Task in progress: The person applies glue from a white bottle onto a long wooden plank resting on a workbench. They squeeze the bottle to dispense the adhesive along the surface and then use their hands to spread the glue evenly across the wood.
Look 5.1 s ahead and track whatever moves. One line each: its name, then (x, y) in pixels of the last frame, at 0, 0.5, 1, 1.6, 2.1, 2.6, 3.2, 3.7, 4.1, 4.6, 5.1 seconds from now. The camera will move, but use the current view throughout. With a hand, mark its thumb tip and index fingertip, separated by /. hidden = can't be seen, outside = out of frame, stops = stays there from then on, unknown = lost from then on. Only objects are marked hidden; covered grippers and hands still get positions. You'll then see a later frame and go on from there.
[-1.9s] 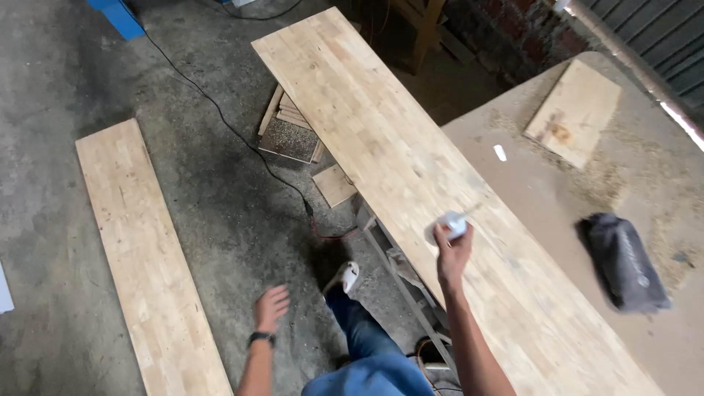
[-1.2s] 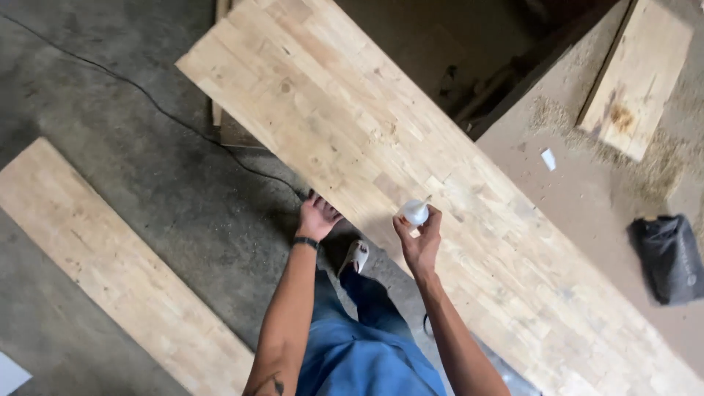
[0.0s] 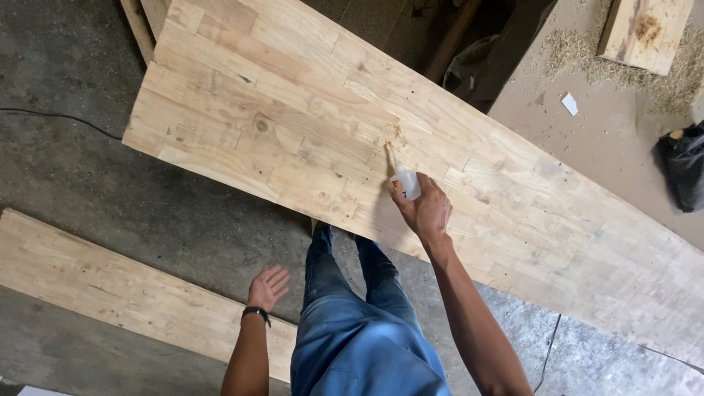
white plastic glue bottle: (405, 184) (404, 183) (403, 181) (403, 179) (401, 178) (480, 201) (525, 197) stops
left hand: (268, 265)/(280, 264) (277, 253)/(292, 251) (267, 270)/(282, 268) (275, 267)/(290, 263) (268, 274)/(284, 271) (272, 266)/(282, 260) (355, 205)/(318, 227) (364, 217)/(328, 229) (369, 213)/(329, 235) (372, 161)/(359, 127) (352, 156)/(353, 127)
right hand: (391, 190)/(412, 179) (389, 192)/(411, 180) (390, 190)/(409, 183) (386, 187)/(408, 182) (388, 181)/(407, 186) (461, 203)/(485, 199) (548, 200)/(569, 181) (637, 35)/(643, 30) (638, 45)/(648, 39) (459, 89)/(458, 85) (408, 97)/(412, 99)

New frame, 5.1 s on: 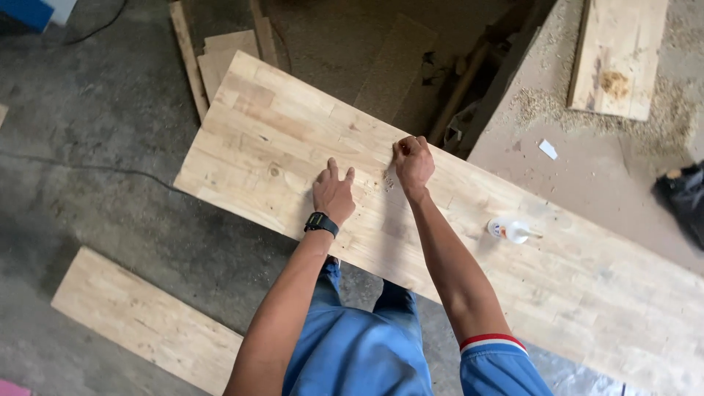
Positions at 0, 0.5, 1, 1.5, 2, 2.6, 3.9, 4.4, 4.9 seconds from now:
white plastic glue bottle: (508, 230) (508, 230) (508, 230) (508, 230) (508, 230) (508, 230) (502, 221) (424, 177) (418, 175)
left hand: (349, 194)/(351, 171) (393, 141)/(399, 120) (400, 142)/(403, 131) (398, 137)/(403, 130) (388, 145)/(398, 131) (407, 141)/(406, 129) (309, 151)/(275, 118) stops
right hand: (396, 145)/(399, 147) (419, 210)/(424, 216) (420, 220)/(423, 225) (420, 220)/(424, 225) (420, 220)/(424, 225) (420, 219)/(425, 224) (482, 215)/(514, 217) (413, 185)/(433, 178) (410, 183)/(428, 176)

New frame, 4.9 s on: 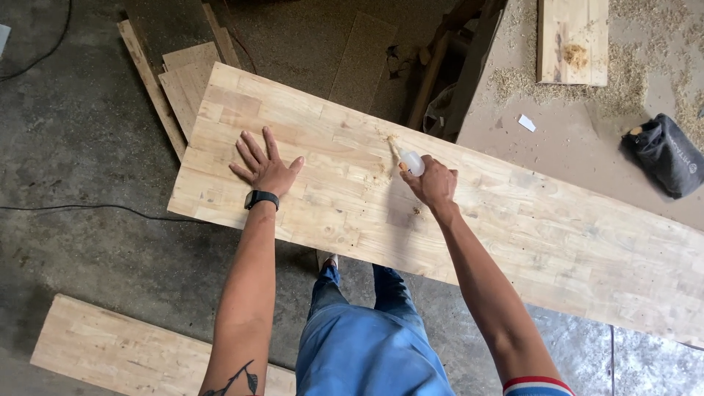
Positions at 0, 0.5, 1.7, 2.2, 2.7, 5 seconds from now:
white plastic glue bottle: (410, 164) (411, 162) (507, 217) (566, 250) (625, 248) (624, 250)
left hand: (301, 157)/(263, 130) (301, 157)/(264, 130) (312, 167)/(316, 139) (417, 171)/(422, 164) (551, 78)/(550, 85) (361, 205)/(357, 207)
right hand: (404, 173)/(419, 164) (403, 171)/(420, 163) (484, 201)/(507, 210) (543, 231)/(569, 247) (599, 244)/(617, 256) unknown

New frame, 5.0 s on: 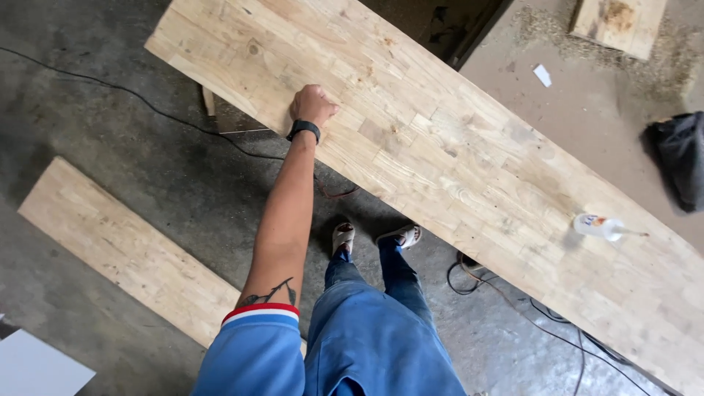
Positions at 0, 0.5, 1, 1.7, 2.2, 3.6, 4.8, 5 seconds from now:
white plastic glue bottle: (598, 227) (598, 227) (598, 227) (598, 227) (598, 227) (591, 232) (358, 143) (353, 139)
left hand: (334, 109)/(328, 108) (334, 103)/(328, 109) (327, 108)/(331, 106) (335, 111)/(332, 110) (333, 106)/(328, 107) (330, 108)/(314, 105) (318, 131)/(318, 107) (321, 129)/(320, 105)

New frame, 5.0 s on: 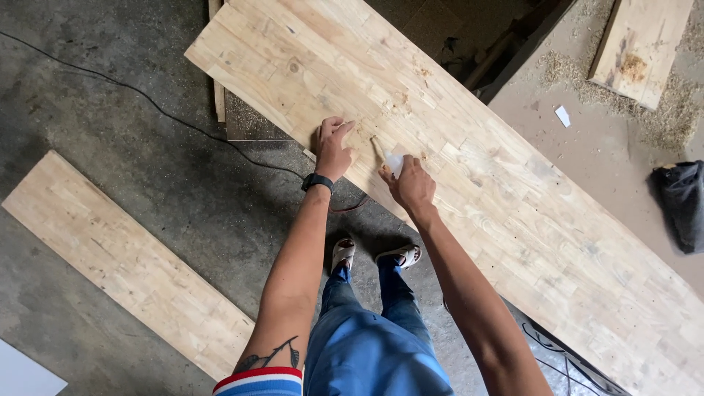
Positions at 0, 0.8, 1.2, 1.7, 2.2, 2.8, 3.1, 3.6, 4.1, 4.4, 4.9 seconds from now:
white plastic glue bottle: (393, 164) (391, 161) (395, 163) (507, 227) (523, 246) (524, 249) (524, 249) (527, 247) (543, 256) (630, 283) (690, 292)
left hand: (351, 150)/(353, 126) (355, 150)/(355, 125) (353, 149)/(357, 127) (350, 139)/(360, 129) (336, 167)/(351, 159) (341, 167)/(350, 161) (341, 161)/(340, 157) (351, 137)/(364, 112) (389, 102)/(400, 73) (437, 89)/(444, 53) (627, 77)/(622, 80)
right hand: (381, 172)/(402, 165) (379, 170)/(399, 167) (383, 175)/(404, 163) (487, 216)/(512, 223) (512, 237)/(536, 248) (515, 239)/(533, 248) (516, 241)/(533, 249) (508, 238)/(530, 248) (514, 243)/(533, 256) (593, 268)/(614, 287) (635, 285)/(649, 303)

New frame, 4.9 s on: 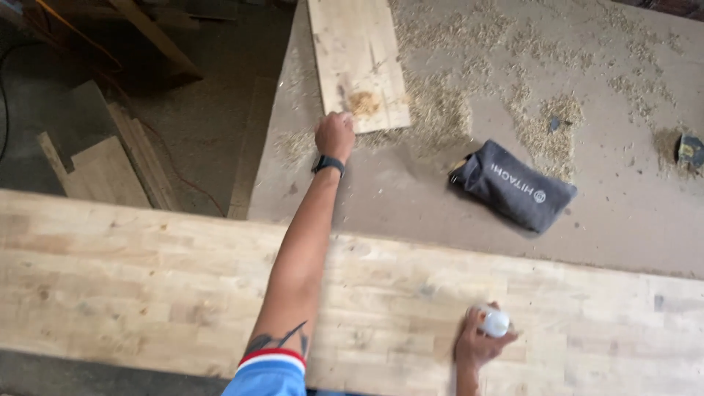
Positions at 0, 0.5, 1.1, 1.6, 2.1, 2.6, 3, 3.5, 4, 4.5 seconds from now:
white plastic glue bottle: (492, 321) (487, 320) (491, 305) (424, 340) (423, 332) (423, 332) (422, 334) (423, 334) (423, 332) (314, 364)
left hand: (347, 121)/(351, 122) (359, 111)/(361, 114) (194, 345)/(193, 344) (143, 338)/(139, 344) (144, 337)/(137, 344) (146, 334)/(130, 350) (146, 330)/(146, 340) (133, 335)/(143, 346) (126, 338)/(137, 350) (140, 326)/(150, 326)
right hand: (478, 309)/(501, 322) (472, 307)/(501, 317) (483, 295)/(504, 307) (413, 325)/(437, 333) (413, 321)/(441, 329) (412, 322)/(438, 330) (410, 321)/(437, 330) (411, 321)/(440, 330) (412, 321)/(439, 330) (296, 361)/(313, 350)

